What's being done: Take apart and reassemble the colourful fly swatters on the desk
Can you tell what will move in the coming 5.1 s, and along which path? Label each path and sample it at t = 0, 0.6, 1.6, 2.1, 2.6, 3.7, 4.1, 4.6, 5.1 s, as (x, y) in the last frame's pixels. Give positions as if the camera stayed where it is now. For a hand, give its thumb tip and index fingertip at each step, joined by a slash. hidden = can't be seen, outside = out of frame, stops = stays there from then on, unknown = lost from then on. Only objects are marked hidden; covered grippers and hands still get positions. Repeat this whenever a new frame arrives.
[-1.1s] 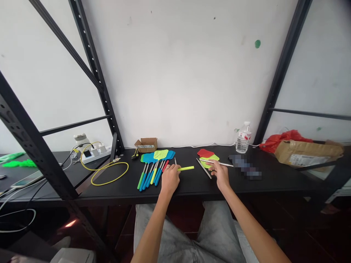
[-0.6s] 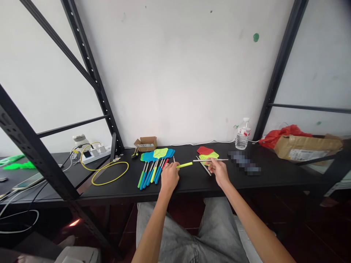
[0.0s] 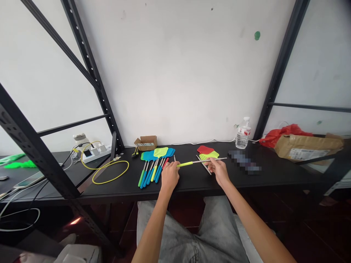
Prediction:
metal swatter rod: (210, 160) (209, 160) (204, 159) (203, 160) (203, 162) (200, 164) (196, 158) stops
yellow-green swatter head: (213, 154) (213, 154) (213, 154) (213, 154) (213, 154) (213, 154) (213, 154) (213, 154) (209, 149)
left hand: (177, 167)/(180, 166) (177, 167)/(181, 165) (176, 166)/(179, 165) (178, 167)/(181, 165) (180, 168)/(182, 166) (185, 168)/(184, 167) (182, 166)/(181, 167) stops
right hand: (210, 157)/(206, 160) (209, 158)/(206, 161) (212, 157)/(210, 159) (209, 158)/(208, 163) (208, 159)/(211, 167) (206, 159)/(207, 168) (211, 151)/(214, 149) (207, 157)/(214, 145) (211, 154)/(215, 154)

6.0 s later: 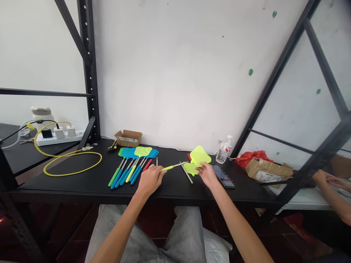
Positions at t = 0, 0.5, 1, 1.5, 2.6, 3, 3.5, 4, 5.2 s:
metal swatter rod: (180, 164) (184, 165) (184, 166) (183, 166) (184, 167) (184, 167) (184, 168) (182, 169) (149, 160)
yellow-green swatter head: (200, 156) (203, 162) (202, 162) (202, 162) (202, 162) (202, 161) (201, 162) (200, 162) (149, 151)
left hand: (165, 170)/(163, 173) (165, 171)/(164, 172) (165, 171)/(164, 173) (165, 171)/(164, 173) (166, 172)/(163, 176) (166, 173)/(162, 179) (167, 175)/(164, 179) (167, 175)/(163, 180) (153, 171)/(154, 168)
right hand: (200, 163)/(203, 163) (200, 168)/(204, 167) (200, 168)/(203, 166) (200, 169)/(204, 165) (199, 169)/(203, 165) (200, 169)/(203, 165) (199, 170)/(203, 165) (198, 171)/(202, 165) (197, 171)/(196, 168)

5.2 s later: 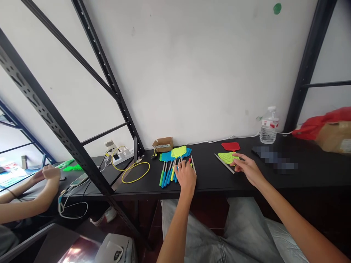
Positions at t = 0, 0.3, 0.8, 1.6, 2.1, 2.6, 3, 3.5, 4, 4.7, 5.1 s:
red swatter handle: (189, 162) (189, 162) (189, 162) (198, 162) (206, 166) (207, 165) (208, 168) (210, 169) (202, 162) stops
metal swatter rod: (224, 164) (224, 164) (224, 161) (239, 157) (239, 165) (236, 165) (236, 166) (229, 166) (216, 152) (215, 152) (213, 149)
red swatter head: (231, 146) (231, 146) (231, 146) (231, 146) (231, 146) (231, 146) (231, 146) (231, 146) (227, 146) (225, 139) (222, 134)
left hand: (189, 168)/(189, 164) (195, 168)/(192, 167) (196, 166)/(192, 166) (194, 165)/(195, 161) (198, 167)/(202, 165) (196, 169)/(202, 167) (200, 168)/(204, 168) (205, 171)/(208, 168) (196, 165)/(198, 164) stops
right hand: (233, 159)/(232, 156) (234, 159)/(232, 156) (227, 165)/(229, 165) (230, 161)/(231, 163) (232, 162)/(228, 162) (231, 164)/(227, 163) (230, 166)/(226, 165) (219, 170)/(214, 167) (227, 149)/(233, 147) unknown

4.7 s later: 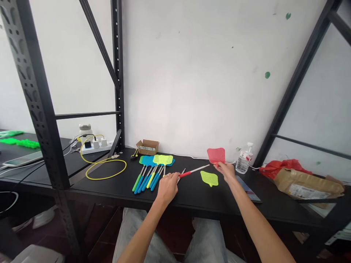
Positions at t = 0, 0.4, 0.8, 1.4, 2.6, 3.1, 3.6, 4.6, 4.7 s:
red swatter handle: (184, 175) (184, 174) (185, 174) (185, 175) (185, 176) (184, 176) (176, 169) (163, 176) (162, 176)
metal swatter rod: (200, 169) (199, 165) (199, 165) (199, 166) (198, 167) (195, 165) (182, 156) (163, 167) (163, 167)
red swatter head: (212, 158) (213, 153) (215, 151) (217, 152) (215, 154) (212, 148) (190, 138) (168, 157) (168, 157)
left hand: (176, 177)/(180, 176) (176, 177)/(179, 177) (177, 178)/(179, 178) (177, 179)/(179, 180) (181, 180)/(181, 178) (180, 180)/(182, 179) (174, 175)/(174, 173) (174, 177)/(170, 175) (179, 179)/(174, 176)

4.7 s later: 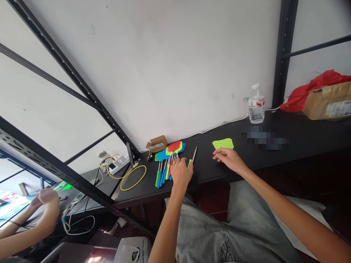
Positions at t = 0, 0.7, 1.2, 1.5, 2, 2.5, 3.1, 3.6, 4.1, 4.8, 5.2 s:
yellow-green swatter handle: (190, 164) (198, 156) (199, 158) (191, 157) (190, 160) (191, 161) (193, 163) (194, 162) (194, 163) (194, 163) (190, 163)
metal swatter rod: (194, 156) (207, 153) (209, 156) (210, 154) (208, 148) (208, 153) (210, 154) (208, 154) (209, 156) (208, 157) (204, 152)
left hand: (189, 162)/(186, 161) (198, 159)/(199, 156) (198, 160)/(201, 157) (192, 159)/(195, 156) (193, 160)/(194, 158) (194, 161)/(196, 159) (197, 163)/(199, 159) (199, 161)/(200, 159) (199, 162)/(201, 159) (200, 162)/(200, 160) (195, 159)/(197, 159)
right hand: (217, 155)/(214, 155) (216, 152)/(214, 152) (217, 149)/(215, 152) (223, 144)/(222, 147) (222, 146)/(221, 147) (221, 147)/(219, 149) (219, 147)/(219, 150) (216, 151)/(214, 150) (215, 152)/(214, 153) (214, 156)/(212, 155) (220, 149)/(219, 145)

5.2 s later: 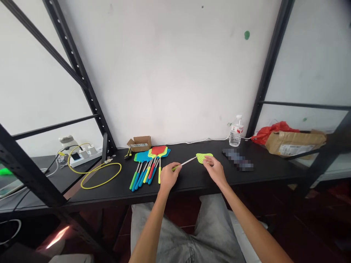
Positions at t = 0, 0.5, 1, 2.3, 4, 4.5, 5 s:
metal swatter rod: (189, 161) (187, 159) (183, 158) (187, 158) (181, 149) (181, 154) (166, 154)
yellow-green swatter head: (204, 157) (199, 157) (194, 149) (199, 144) (187, 139) (188, 144) (165, 147)
left hand: (180, 166)/(181, 166) (179, 165)/(180, 166) (177, 164)/(178, 163) (178, 165)/(180, 165) (179, 158)/(178, 159) (179, 160)/(179, 162) (168, 162)/(166, 160)
right hand: (204, 161)/(204, 158) (200, 162)/(204, 157) (197, 157)/(195, 155) (196, 150)/(195, 149) (167, 248)/outside unknown

